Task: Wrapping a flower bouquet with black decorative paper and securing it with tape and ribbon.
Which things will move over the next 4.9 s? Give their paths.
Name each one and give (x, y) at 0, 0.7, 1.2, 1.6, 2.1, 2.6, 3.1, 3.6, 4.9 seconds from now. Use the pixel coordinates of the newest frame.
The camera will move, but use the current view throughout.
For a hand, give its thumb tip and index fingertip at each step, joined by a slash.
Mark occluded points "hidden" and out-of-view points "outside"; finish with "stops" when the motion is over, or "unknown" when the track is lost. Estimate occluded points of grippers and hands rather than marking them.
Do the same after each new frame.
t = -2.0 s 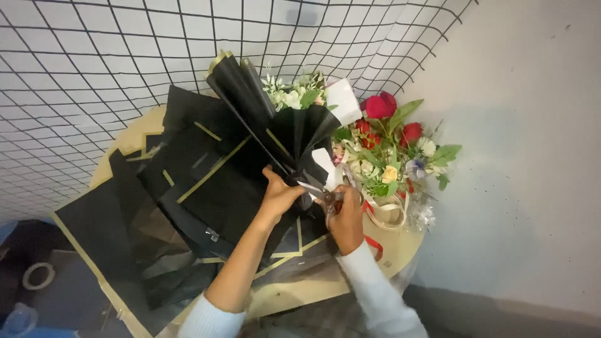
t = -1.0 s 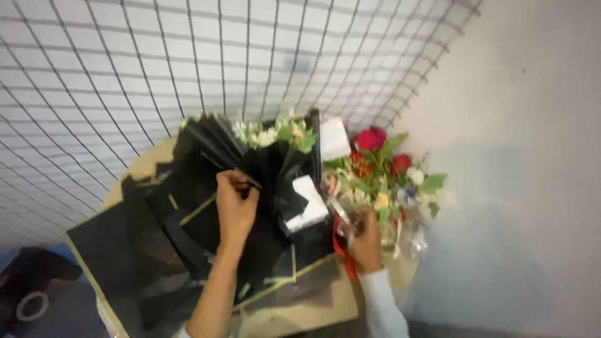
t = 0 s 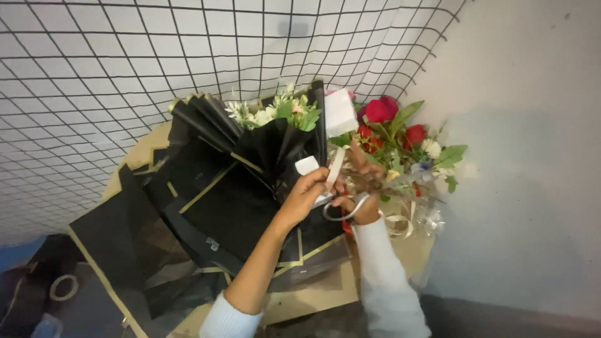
metal scissors: (362, 194) (348, 208) (362, 198) (348, 210) (362, 205) (359, 211) (350, 218) (354, 210) (352, 208)
roll of clear tape: (336, 169) (330, 176) (346, 175) (334, 184) (342, 179) (341, 180) (337, 184) (342, 179) (341, 178)
left hand: (330, 185)/(339, 182) (330, 172)/(332, 182) (336, 195)/(348, 185) (332, 187)/(336, 189) (333, 200)/(341, 194) (329, 197)/(341, 190) (327, 191)/(341, 184) (329, 194)/(338, 190) (325, 192)/(338, 186)
right hand: (325, 194)/(356, 167) (313, 196)/(346, 185) (320, 202)/(365, 175) (320, 206)/(345, 193) (317, 200)/(350, 173) (322, 206)/(361, 191) (321, 211)/(356, 199) (328, 199)/(358, 190) (317, 197)/(354, 186)

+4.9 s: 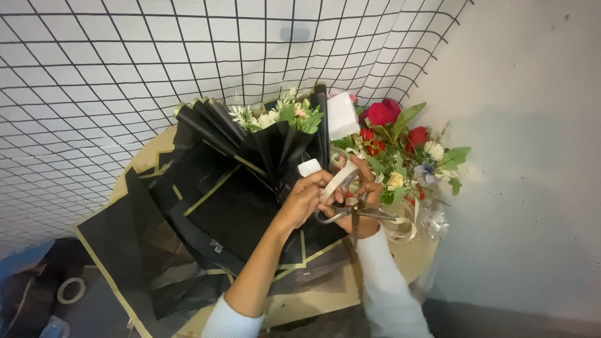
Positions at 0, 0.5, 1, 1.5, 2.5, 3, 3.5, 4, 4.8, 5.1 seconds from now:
metal scissors: (352, 210) (353, 210) (353, 211) (356, 208) (362, 215) (398, 257) (372, 248) (400, 234) (351, 191) (351, 191)
roll of clear tape: (341, 180) (343, 179) (341, 179) (341, 181) (358, 190) (344, 229) (341, 235) (362, 220) stops
left hand: (325, 194)/(339, 188) (328, 196)/(340, 188) (327, 196)/(336, 189) (329, 190)/(344, 186) (332, 192)/(340, 196) (342, 204)/(344, 202) (349, 208)/(353, 204) (333, 173)/(330, 162) (273, 202)/(263, 190) (273, 202)/(270, 198)
right hand: (317, 199)/(354, 188) (319, 199)/(355, 190) (325, 199)/(353, 193) (318, 203)/(355, 192) (354, 204)/(379, 191) (375, 272)/(384, 240) (377, 281)/(387, 260) (390, 243)/(397, 225) (299, 207)/(299, 202) (283, 203)/(280, 202)

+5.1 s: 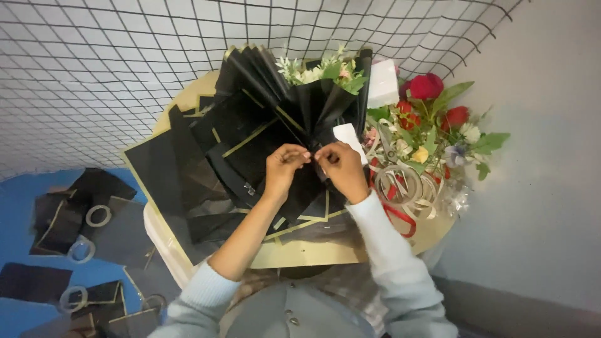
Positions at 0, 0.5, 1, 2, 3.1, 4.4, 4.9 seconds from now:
bouquet of white flowers in black paper: (320, 112) (320, 112) (320, 112) (322, 120) (325, 113) (361, 111) (350, 104)
black gold-edged paper sheet: (255, 167) (255, 167) (255, 167) (255, 167) (255, 167) (292, 170) (280, 179)
left hand: (310, 155)/(306, 151) (308, 154)/(305, 152) (307, 153)/(307, 153) (310, 156)/(303, 157) (320, 148)/(297, 140) (275, 148)/(278, 135) (256, 139)/(258, 138)
right hand: (320, 157)/(317, 155) (320, 150)/(318, 152) (314, 150)/(319, 150) (319, 154)/(331, 147) (356, 135)/(360, 138) (362, 140)/(385, 127) (282, 148)/(284, 149)

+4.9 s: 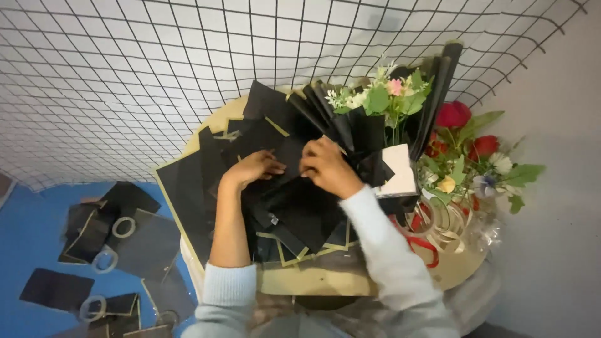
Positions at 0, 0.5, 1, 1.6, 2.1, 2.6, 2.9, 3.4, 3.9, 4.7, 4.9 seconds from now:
black gold-edged paper sheet: (300, 202) (392, 161) (398, 214) (328, 213) (323, 198) (315, 202) (320, 200) (319, 204) (320, 206) (316, 195) (315, 199)
left hand: (278, 162)/(280, 160) (284, 195)/(293, 159) (316, 148)/(319, 142) (334, 171)/(328, 163) (315, 155)/(303, 130) (301, 152)/(296, 156) (299, 150)/(294, 155) (306, 149)/(300, 153) (313, 152)/(308, 156) (307, 150)/(301, 153) (310, 152)/(308, 156)
right hand: (304, 171)/(305, 172) (451, 163)/(430, 155) (384, 154)/(375, 134) (357, 163)/(352, 164) (344, 172)/(345, 167) (341, 175)/(342, 175) (353, 176)/(358, 178) (342, 188)/(341, 186) (342, 175)/(337, 178) (337, 185)/(340, 178) (327, 187)/(321, 176)

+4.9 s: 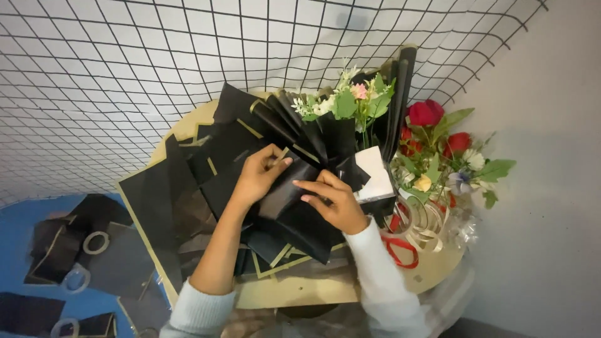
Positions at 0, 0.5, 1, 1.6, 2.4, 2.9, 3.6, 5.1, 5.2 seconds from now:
black gold-edged paper sheet: (293, 207) (297, 209) (295, 211) (299, 209) (276, 211) (268, 210) (277, 210) (282, 201) (286, 201)
left hand: (286, 159)/(284, 162) (293, 162)/(292, 168) (297, 170)/(294, 170) (291, 163)/(287, 165) (249, 141)/(243, 144) (212, 139)/(204, 144) (235, 141)/(228, 144) (222, 136)/(218, 143) (227, 136)/(222, 143)
right hand: (303, 195)/(296, 184) (303, 194)/(301, 191) (306, 194)/(301, 189) (307, 192)/(307, 196) (360, 172)/(362, 178) (339, 182)/(336, 183) (339, 179)/(349, 177) (326, 178)/(325, 176) (330, 176)/(330, 175)

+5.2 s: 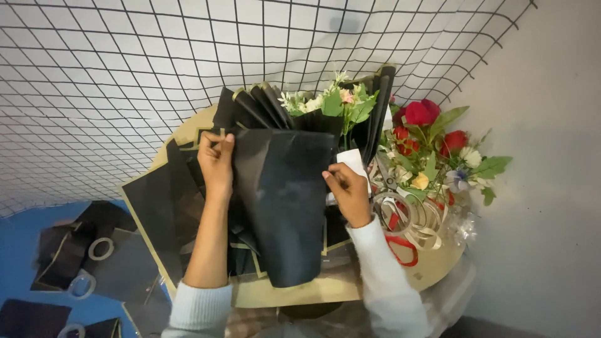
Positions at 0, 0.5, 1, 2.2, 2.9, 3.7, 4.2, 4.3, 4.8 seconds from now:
black gold-edged paper sheet: (284, 199) (281, 227) (287, 233) (300, 230) (297, 186) (286, 160) (300, 157) (295, 170) (289, 168)
left hand: (225, 137)/(221, 144) (304, 179)/(300, 151) (304, 185)/(297, 178) (302, 187)/(304, 190) (242, 141)/(245, 159) (208, 141)/(198, 142) (325, 205)/(320, 160) (319, 190)/(316, 173) (297, 161)/(289, 171)
right hand: (327, 173)/(326, 173) (309, 183)/(306, 187) (308, 189)/(307, 191) (314, 190)/(314, 184) (391, 159)/(376, 158) (348, 172)/(352, 183) (358, 171)/(352, 170) (353, 171)/(350, 165) (310, 186)/(312, 184)

